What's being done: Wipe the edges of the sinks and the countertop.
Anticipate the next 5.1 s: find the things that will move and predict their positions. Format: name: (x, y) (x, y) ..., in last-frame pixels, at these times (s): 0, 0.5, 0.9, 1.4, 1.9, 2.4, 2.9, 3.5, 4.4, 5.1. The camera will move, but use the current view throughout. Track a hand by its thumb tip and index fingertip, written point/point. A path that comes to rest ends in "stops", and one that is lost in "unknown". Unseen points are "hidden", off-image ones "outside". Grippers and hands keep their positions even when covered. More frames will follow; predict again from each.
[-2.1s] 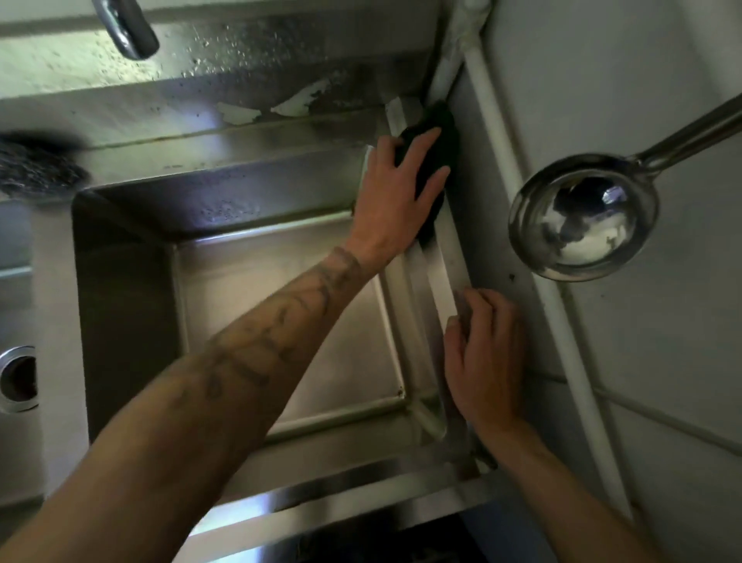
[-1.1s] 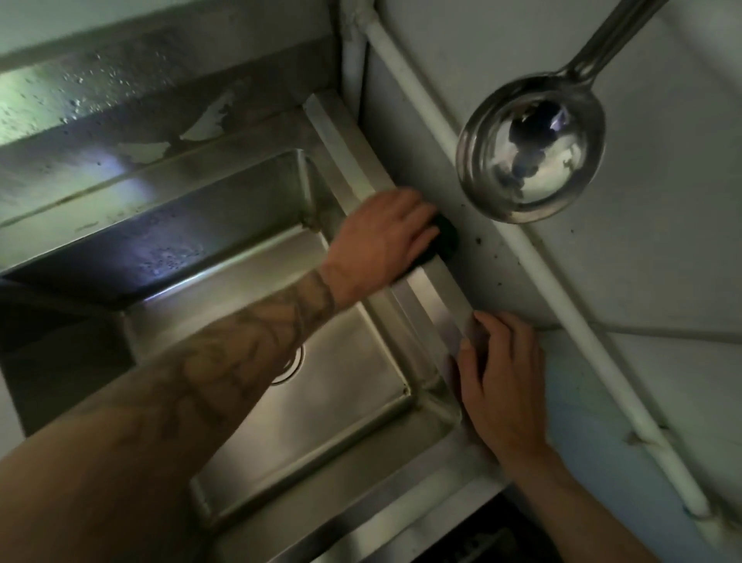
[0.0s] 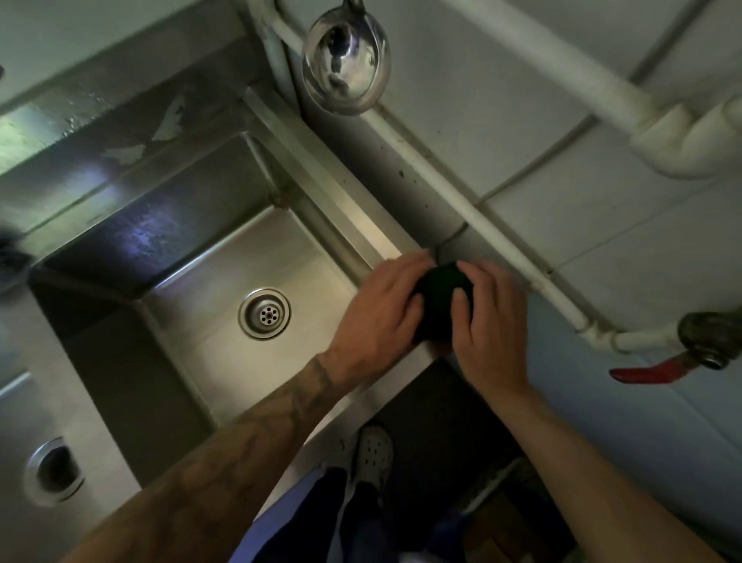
green cloth: (439, 300) (394, 323) (373, 344) (368, 345) (372, 347) (347, 368) (324, 386) (203, 488) (93, 481) (16, 364)
left hand: (419, 294)/(427, 264) (306, 400)/(299, 380) (304, 402)/(301, 381) (301, 400)/(302, 391) (243, 439)/(251, 418) (193, 491)/(198, 471) (190, 487)/(195, 467) (133, 544)/(132, 512) outside/(83, 553) outside/(83, 552)
right hand: (457, 289)/(459, 268) (405, 316)/(424, 313) (381, 347)/(396, 328) (373, 350)/(391, 330) (373, 349)/(391, 328) (348, 371)/(363, 349) (327, 389)/(342, 369) (202, 498)/(225, 466) (83, 494)/(104, 457) outside/(25, 336)

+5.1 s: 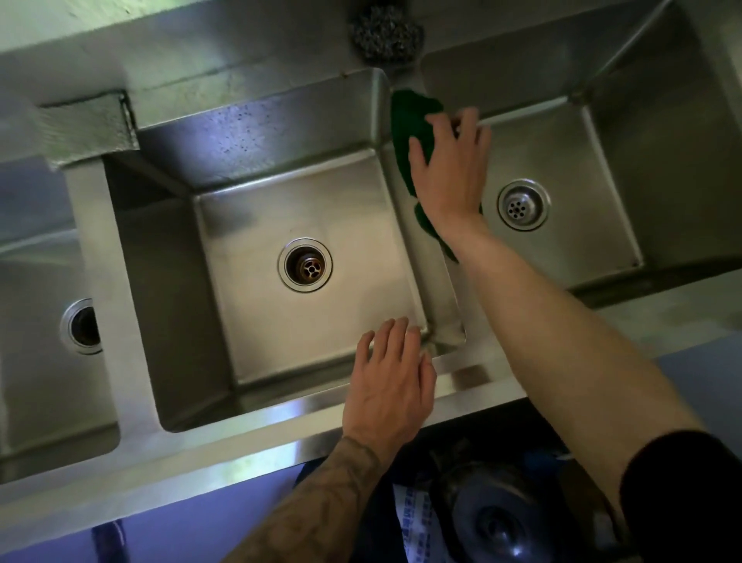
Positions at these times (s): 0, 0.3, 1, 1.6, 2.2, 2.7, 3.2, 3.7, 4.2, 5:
green cloth: (417, 145) (408, 136) (397, 115) (462, 307) (450, 354) (424, 360) (421, 363) (374, 378) (238, 420) (122, 420)
left hand: (420, 358)/(411, 334) (421, 358)/(411, 333) (421, 357)/(411, 332) (419, 353)/(409, 332) (294, 397)/(294, 377) (266, 407)/(267, 389) (267, 408)/(268, 390) (263, 413)/(266, 386) (102, 447)/(105, 420) (73, 458)/(74, 439)
right hand: (418, 137)/(433, 121) (409, 130)/(422, 112) (402, 103)/(409, 86) (470, 320)/(477, 292) (452, 355)/(471, 345) (424, 364)/(449, 356) (420, 371)/(444, 358) (376, 385)/(396, 371) (241, 430)/(259, 408) (120, 433)/(133, 404)

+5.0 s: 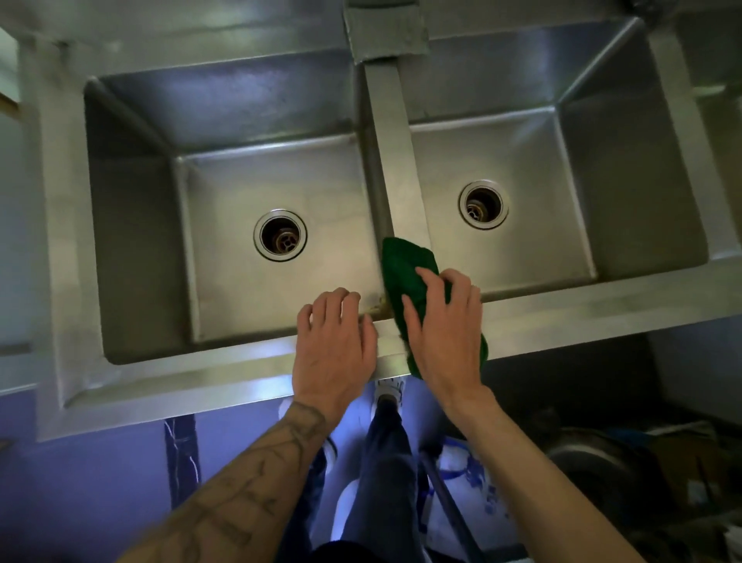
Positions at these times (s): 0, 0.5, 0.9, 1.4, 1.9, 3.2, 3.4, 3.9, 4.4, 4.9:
green cloth: (413, 284) (391, 181) (378, 117) (371, 115) (397, 249) (222, 350) (266, 339) (108, 371) (79, 382) (81, 302)
left hand: (357, 317)/(349, 303) (358, 316)/(350, 306) (358, 318)/(349, 307) (359, 317)/(350, 308) (359, 314)/(353, 304) (236, 351)/(218, 347) (285, 346)/(267, 337) (108, 387)/(94, 381) (92, 396)/(77, 400) (97, 313)/(68, 298)
right hand: (411, 296)/(426, 271) (393, 184)/(407, 165) (378, 113)/(391, 94) (374, 105)/(383, 86) (406, 262)/(412, 237) (341, 323)/(340, 309) (329, 325)/(329, 312) (207, 335)/(217, 326) (190, 338)/(209, 339) (193, 339)/(213, 343)

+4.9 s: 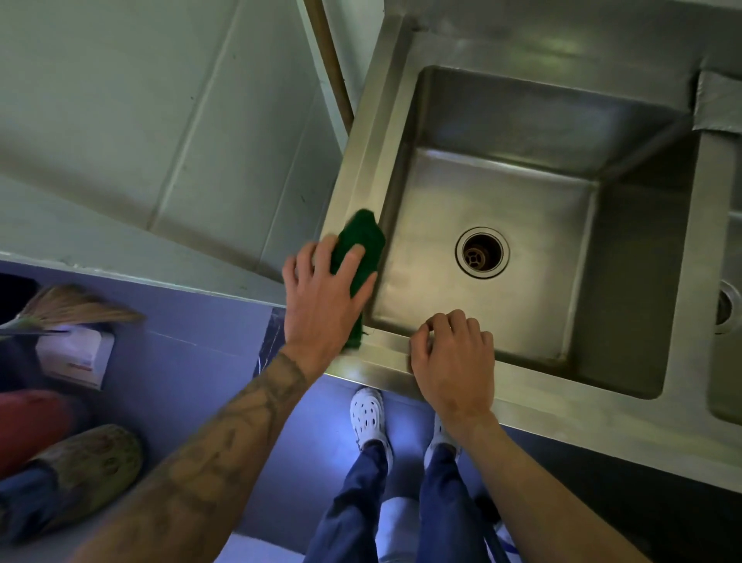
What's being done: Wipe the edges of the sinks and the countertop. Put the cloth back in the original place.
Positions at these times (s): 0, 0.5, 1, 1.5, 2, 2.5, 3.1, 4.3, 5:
green cloth: (357, 258) (382, 170) (399, 94) (410, 81) (392, 123) (364, 229) (410, 359) outside outside
left hand: (366, 272)/(349, 250) (387, 187)/(376, 150) (408, 102)/(393, 67) (416, 91)/(405, 57) (399, 132)/(388, 99) (359, 250)/(356, 211) (400, 366)/(406, 325) outside unknown
right hand: (431, 331)/(437, 339) (431, 331)/(435, 338) (430, 332)/(435, 337) (433, 330)/(437, 337) (432, 329)/(437, 335) (433, 331)/(438, 334) (551, 417)/(556, 387) outside outside

